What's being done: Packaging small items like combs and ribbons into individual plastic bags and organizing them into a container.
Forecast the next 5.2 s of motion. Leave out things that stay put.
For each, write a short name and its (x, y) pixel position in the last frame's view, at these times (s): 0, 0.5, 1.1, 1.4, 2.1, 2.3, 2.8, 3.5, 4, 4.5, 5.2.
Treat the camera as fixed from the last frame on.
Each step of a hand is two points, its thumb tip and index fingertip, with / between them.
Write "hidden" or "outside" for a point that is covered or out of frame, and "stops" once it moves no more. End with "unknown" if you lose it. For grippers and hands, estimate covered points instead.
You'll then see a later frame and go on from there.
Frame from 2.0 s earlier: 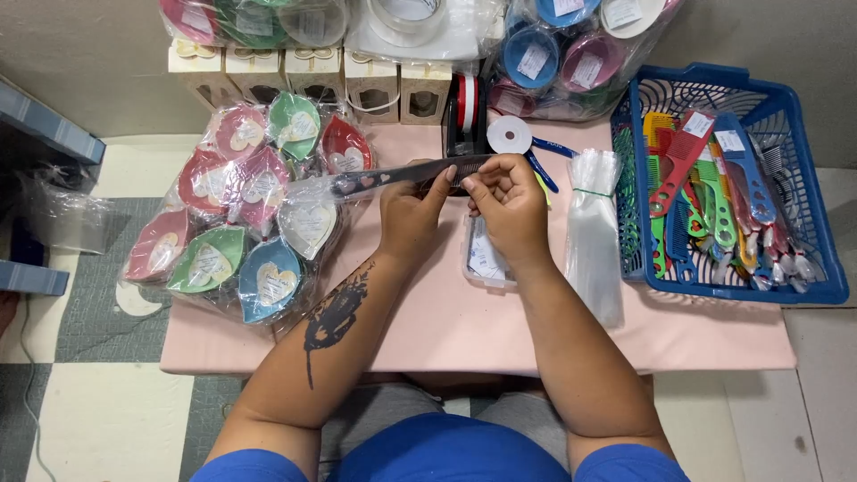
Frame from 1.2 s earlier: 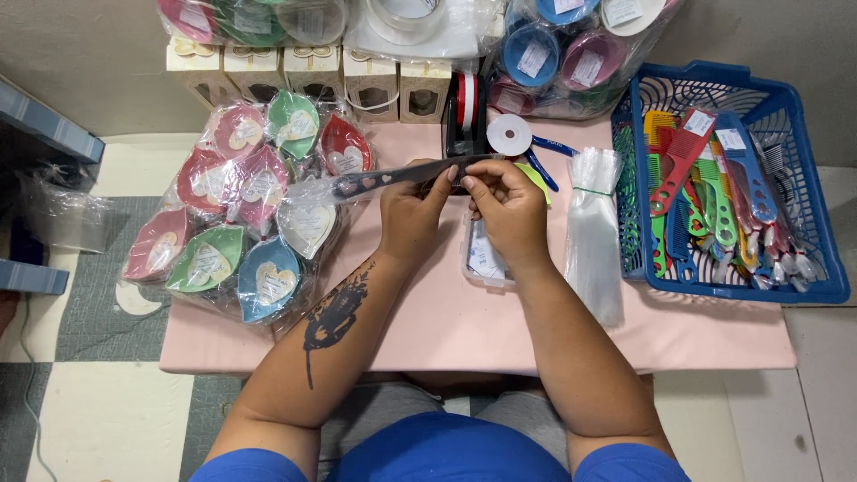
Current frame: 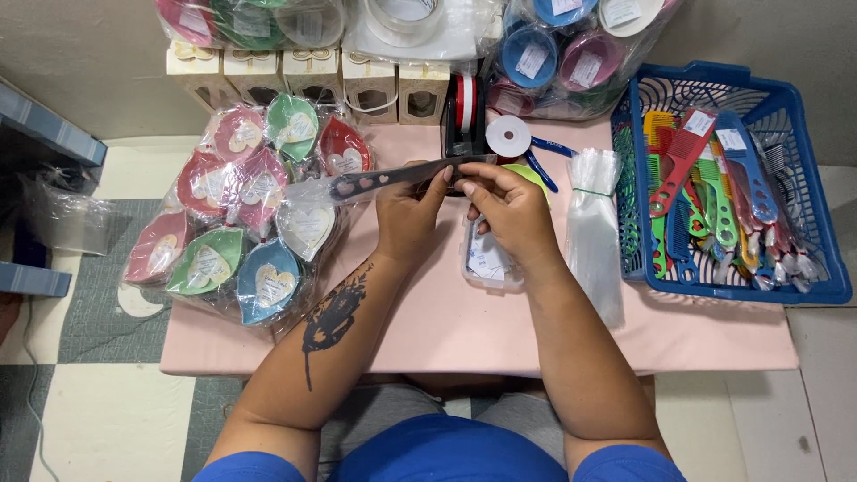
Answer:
black comb in clear plastic sleeve: (406, 175) (396, 164) (418, 164) (401, 175) (502, 107) (502, 111) (511, 147) (478, 197) (477, 232) (450, 251) (435, 268)
left hand: (452, 168)/(451, 166) (436, 159)/(436, 171) (413, 153)/(428, 157) (371, 139)/(385, 153) (472, 197)/(472, 197) (471, 194)/(468, 193) (471, 204)/(468, 215) (479, 221)/(480, 219) (483, 244)/(479, 247) (486, 233)/(478, 239) (478, 219)/(471, 225)
right hand: (467, 185)/(465, 165) (453, 201)/(444, 170) (491, 170)/(487, 170) (457, 219)/(447, 212) (486, 170)/(487, 166) (471, 181)/(472, 176) (510, 152)/(505, 164) (497, 159)/(498, 177) (532, 141)/(529, 155) (498, 166)/(494, 169) (480, 192)/(473, 184)

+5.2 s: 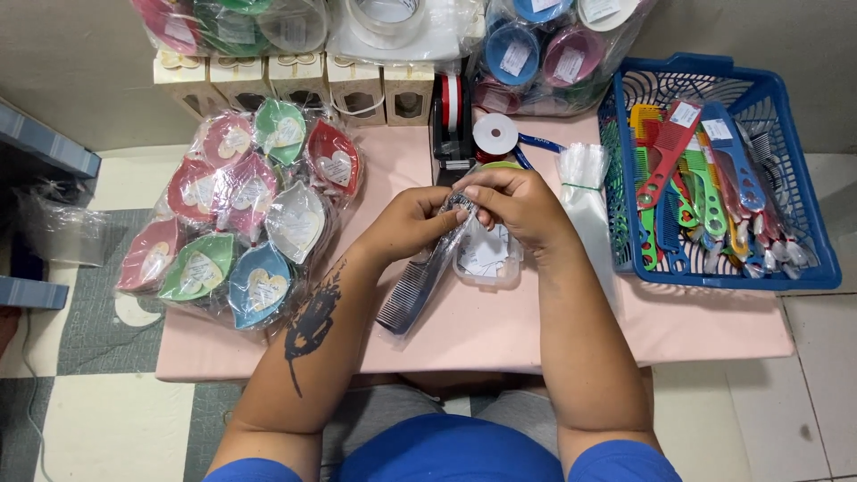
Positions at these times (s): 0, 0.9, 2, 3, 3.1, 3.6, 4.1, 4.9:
black comb in clear plastic sleeve: (426, 265) (428, 267) (419, 263) (421, 257) (421, 256) (424, 260) (436, 276) (405, 262)
left hand: (467, 215)/(460, 222) (476, 233)/(463, 237) (467, 212)/(468, 189) (464, 208)/(464, 190) (466, 210)/(465, 196) (445, 183)/(458, 185) (465, 217)/(466, 223) (459, 224)/(451, 219)
right hand: (468, 188)/(461, 181) (482, 196)/(470, 191) (493, 195)/(476, 190) (473, 191)/(472, 179) (472, 190)/(471, 178) (478, 184)/(472, 186) (471, 192)/(472, 190) (468, 197)/(463, 189)

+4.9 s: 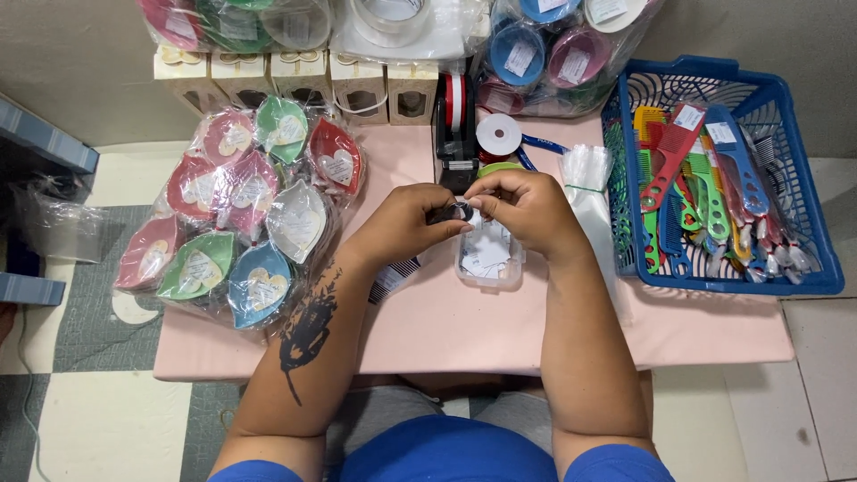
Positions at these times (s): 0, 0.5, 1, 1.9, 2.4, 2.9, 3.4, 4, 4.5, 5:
left hand: (463, 225)/(455, 220) (452, 193)/(473, 231) (463, 222)/(449, 222) (466, 222)/(459, 199) (463, 214)/(461, 217) (464, 212)/(463, 214) (473, 203)/(478, 198) (462, 202)/(462, 207) stops
right hand: (473, 198)/(468, 190) (475, 193)/(474, 190) (473, 202)/(473, 198) (476, 191)/(474, 186) (467, 193)/(458, 190) (468, 193)/(460, 178) (473, 187)/(468, 173) (525, 171)/(515, 167) (516, 173)/(515, 179) (515, 174)/(522, 181)

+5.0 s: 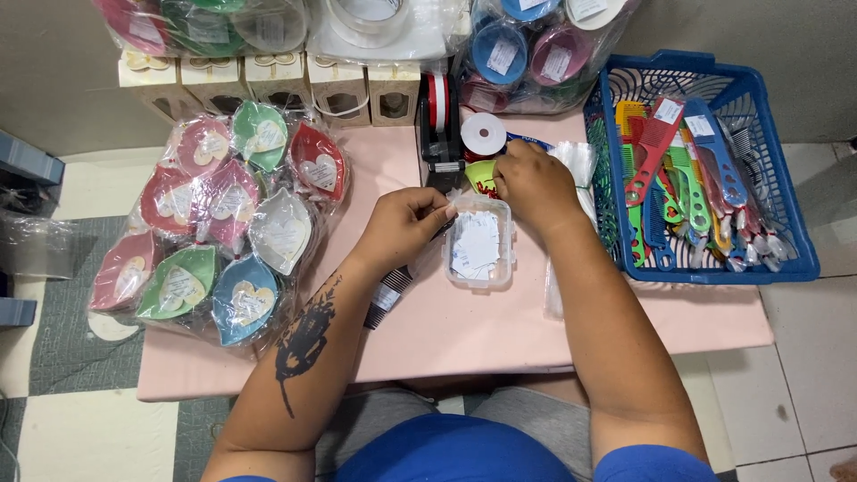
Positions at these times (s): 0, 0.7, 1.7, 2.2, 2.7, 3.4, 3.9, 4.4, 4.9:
black comb in clear plastic sleeve: (406, 269) (405, 266) (408, 269) (408, 271) (406, 275) (407, 272) (411, 266) (413, 267) (442, 224)
left hand: (450, 208)/(452, 213) (449, 204)/(455, 207) (450, 203)/(446, 192) (451, 206)/(448, 196) (456, 220)/(451, 211) (455, 215)/(453, 206) (451, 205)/(448, 192) (453, 199)/(456, 185) (452, 204)/(460, 194)
right hand: (500, 175)/(508, 182) (463, 195)/(449, 181) (459, 197)/(454, 189) (456, 196)/(453, 189) (457, 220)/(440, 203) (461, 202)/(459, 194) (462, 191)/(463, 182) (470, 188)/(469, 179) (471, 187)/(470, 177)

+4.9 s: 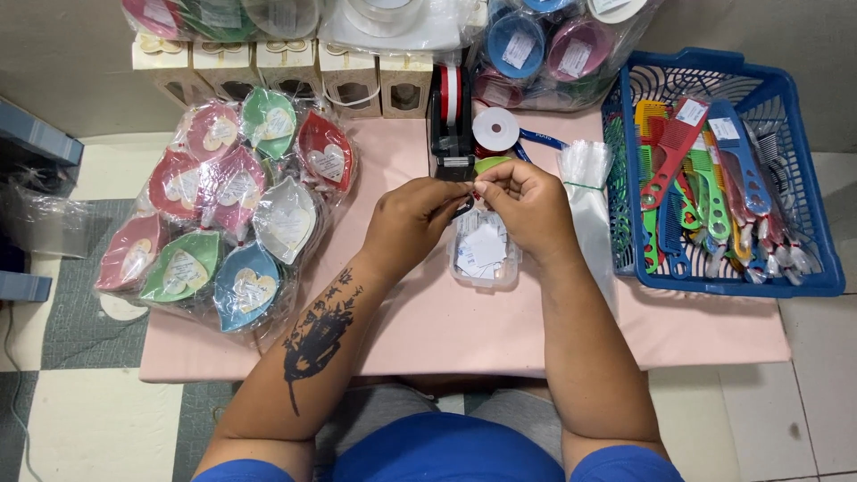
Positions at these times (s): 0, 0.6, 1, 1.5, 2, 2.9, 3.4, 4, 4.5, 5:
black comb in clear plastic sleeve: (449, 220) (434, 235) (424, 245) (412, 258) (407, 260) (405, 263) stops
red twist tie: (475, 194) (476, 195) (472, 196) (465, 196) (463, 200) (462, 197) (463, 204) stops
left hand: (459, 199)/(468, 189) (454, 201)/(467, 199) (453, 202)/(458, 206) (458, 194)/(464, 189) (456, 205)/(458, 200) (455, 197)/(452, 193) (458, 208)/(461, 204) stops
right hand: (479, 183)/(479, 173) (479, 183)/(479, 178) (477, 185)/(477, 179) (470, 188)/(472, 179) (466, 191)/(467, 181) (467, 199)/(469, 168) (473, 202)/(464, 171) (470, 201)/(465, 196) (473, 211)/(465, 201) (469, 212)/(465, 204)

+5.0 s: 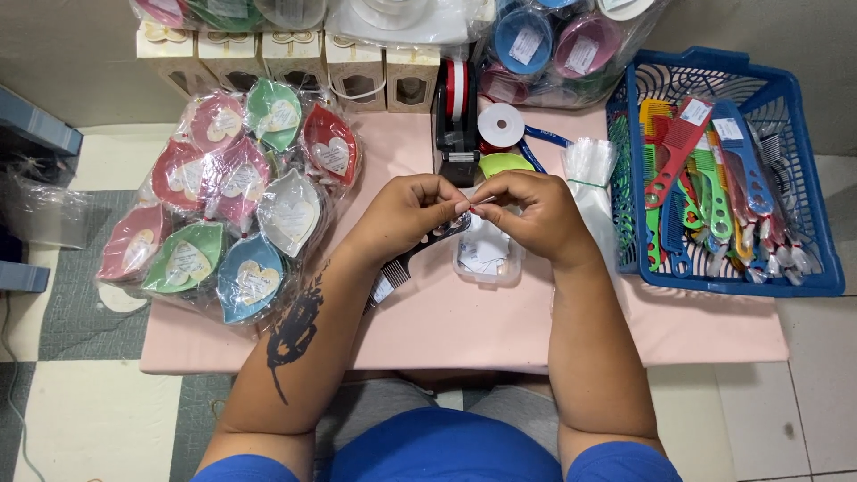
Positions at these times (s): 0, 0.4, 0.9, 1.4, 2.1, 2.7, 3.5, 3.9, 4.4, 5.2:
black comb in clear plastic sleeve: (406, 260) (409, 258) (410, 259) (412, 261) (408, 255) (440, 215) (414, 255) (432, 206) (431, 204) (445, 217)
red twist tie: (469, 205) (468, 201) (466, 198) (467, 194) (455, 190) (470, 181) (465, 185) (461, 183) (460, 184) (458, 192)
left hand: (464, 207)/(465, 204) (461, 206)/(464, 203) (459, 201)/(460, 199) (462, 195)/(461, 196) (449, 186)/(451, 192) (462, 181)/(469, 177) (463, 193)/(460, 179) (454, 191)/(456, 180) (453, 191)/(451, 184) (452, 197)/(453, 194)
right hand: (475, 207)/(471, 198) (473, 202)/(472, 192) (472, 199)/(471, 188) (471, 197)/(471, 184) (461, 194)/(465, 186) (474, 180)/(477, 170) (471, 182)/(474, 177) (470, 186)/(468, 182) stops

